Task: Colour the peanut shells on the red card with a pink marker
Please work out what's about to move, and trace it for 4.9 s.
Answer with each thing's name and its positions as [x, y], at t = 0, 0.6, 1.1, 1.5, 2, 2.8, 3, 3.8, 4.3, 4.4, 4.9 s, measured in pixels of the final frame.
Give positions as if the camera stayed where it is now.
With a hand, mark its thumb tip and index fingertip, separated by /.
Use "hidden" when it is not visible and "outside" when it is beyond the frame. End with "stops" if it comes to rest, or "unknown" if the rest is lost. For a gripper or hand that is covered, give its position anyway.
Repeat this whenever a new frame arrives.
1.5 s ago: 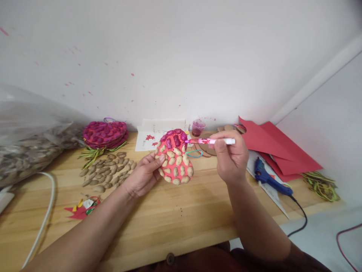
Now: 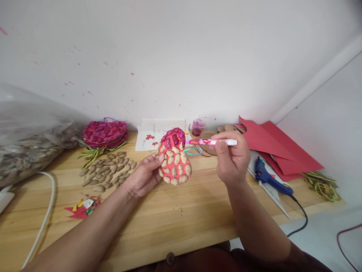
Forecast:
round red card with peanut shells: [174, 156] [174, 156] [174, 157] [174, 156] [173, 155] [171, 153] [171, 153] stops
white marker with pink tip: [212, 142] [210, 145] [210, 144] [209, 147] [205, 148] [200, 148] [203, 147] [196, 151] stops
left hand: [168, 158]/[168, 154] [168, 158]/[168, 155] [168, 157]/[168, 154] [167, 157]/[168, 154] [167, 155]/[168, 154] [168, 150]/[165, 151] stops
right hand: [220, 140]/[214, 141] [217, 143]/[211, 143] [218, 143]/[213, 142] [215, 145]/[210, 145] [209, 148]/[206, 146] [201, 149]/[200, 148] [203, 148]/[202, 146] [195, 151]/[195, 150] stops

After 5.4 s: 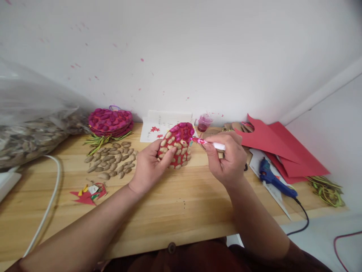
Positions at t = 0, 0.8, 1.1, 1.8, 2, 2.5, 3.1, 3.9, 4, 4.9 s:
white marker with pink tip: [208, 143] [205, 145] [205, 144] [214, 138] [216, 138] [218, 135] [218, 135] [219, 137] [216, 139] [215, 141]
left hand: [176, 150]/[171, 152] [174, 150]/[174, 150] [174, 149]/[173, 151] [176, 144]/[173, 144] [178, 145]/[174, 145] [177, 144]/[173, 144] [175, 145]/[173, 144] [173, 144]/[172, 145] [173, 144]/[173, 145] [175, 142]/[172, 143]
right hand: [206, 144]/[206, 143] [204, 145]/[204, 145] [204, 145]/[204, 145] [221, 136]/[217, 135] [221, 136]/[218, 134] [226, 131]/[221, 135] [228, 130]/[223, 134] [228, 133]/[222, 136] [224, 134]/[219, 137] [216, 142]/[214, 140]

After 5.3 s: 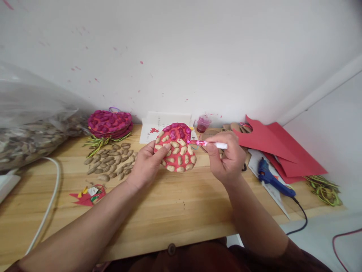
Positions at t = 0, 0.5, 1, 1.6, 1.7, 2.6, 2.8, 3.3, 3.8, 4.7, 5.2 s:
white marker with pink tip: [208, 144] [210, 141] [206, 144] [204, 143] [201, 143] [202, 146] [200, 147] [221, 121] [209, 116] [214, 115] [202, 138]
left hand: [174, 144]/[172, 143] [173, 144]/[171, 144] [173, 144]/[171, 146] [178, 147]/[173, 147] [177, 147]/[173, 148] [177, 151]/[173, 154] [177, 150]/[174, 153] [174, 145]/[170, 149] [176, 147]/[173, 149] [175, 143]/[172, 149] [174, 147]/[170, 151]
right hand: [208, 144]/[207, 142] [211, 142]/[209, 141] [208, 144]/[206, 143] [207, 144]/[205, 141] [206, 144]/[204, 142] [202, 147]/[199, 146] [201, 148]/[198, 148] [224, 118]/[225, 120] [208, 114]/[208, 116] [219, 110]/[218, 113] [205, 140]/[203, 136]

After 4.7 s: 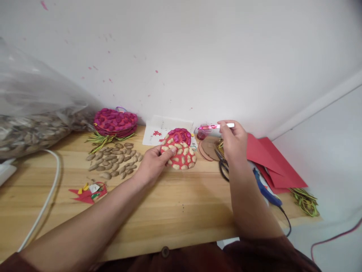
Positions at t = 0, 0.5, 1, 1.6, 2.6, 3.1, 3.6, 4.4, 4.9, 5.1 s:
white marker with pink tip: [216, 126] [207, 146] [203, 148] [202, 151] [205, 147] stops
right hand: [222, 122]/[220, 124] [209, 148]/[208, 144] [205, 150]/[203, 146] [202, 151]/[201, 150] [207, 149]/[205, 147] stops

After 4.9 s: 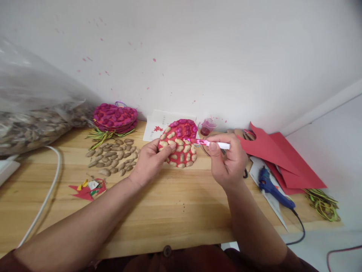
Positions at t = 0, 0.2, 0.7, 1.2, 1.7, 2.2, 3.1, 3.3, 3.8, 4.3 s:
round red card with peanut shells: [178, 144] [177, 143] [178, 146] [177, 148] [177, 150] [176, 146] [174, 145] [174, 146] [176, 149] [174, 149]
white marker with pink tip: [208, 143] [209, 144] [206, 147] [201, 149] [201, 150] [200, 149] [198, 150] [200, 147] [203, 145] [201, 147]
right hand: [212, 145]/[209, 142] [212, 145]/[209, 143] [205, 148]/[203, 147] [200, 150]/[199, 149] [199, 151]/[197, 149] [198, 150]/[195, 148] [197, 150]/[195, 150] [200, 149]/[198, 148] [204, 146]/[202, 144] [204, 148]/[201, 147]

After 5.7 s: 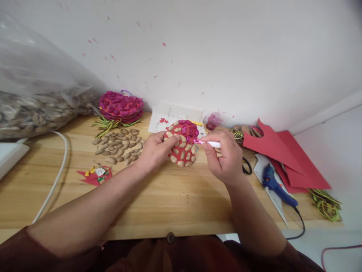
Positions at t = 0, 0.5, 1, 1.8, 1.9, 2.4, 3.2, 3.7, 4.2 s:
white marker with pink tip: [206, 143] [204, 144] [208, 140] [209, 140] [208, 140] [213, 138] [216, 135] stops
right hand: [204, 144]/[202, 143] [202, 145]/[200, 144] [212, 140]/[210, 138] [213, 140]/[210, 139] [212, 140]/[209, 139] [218, 136]/[214, 135] [224, 130]/[218, 132] stops

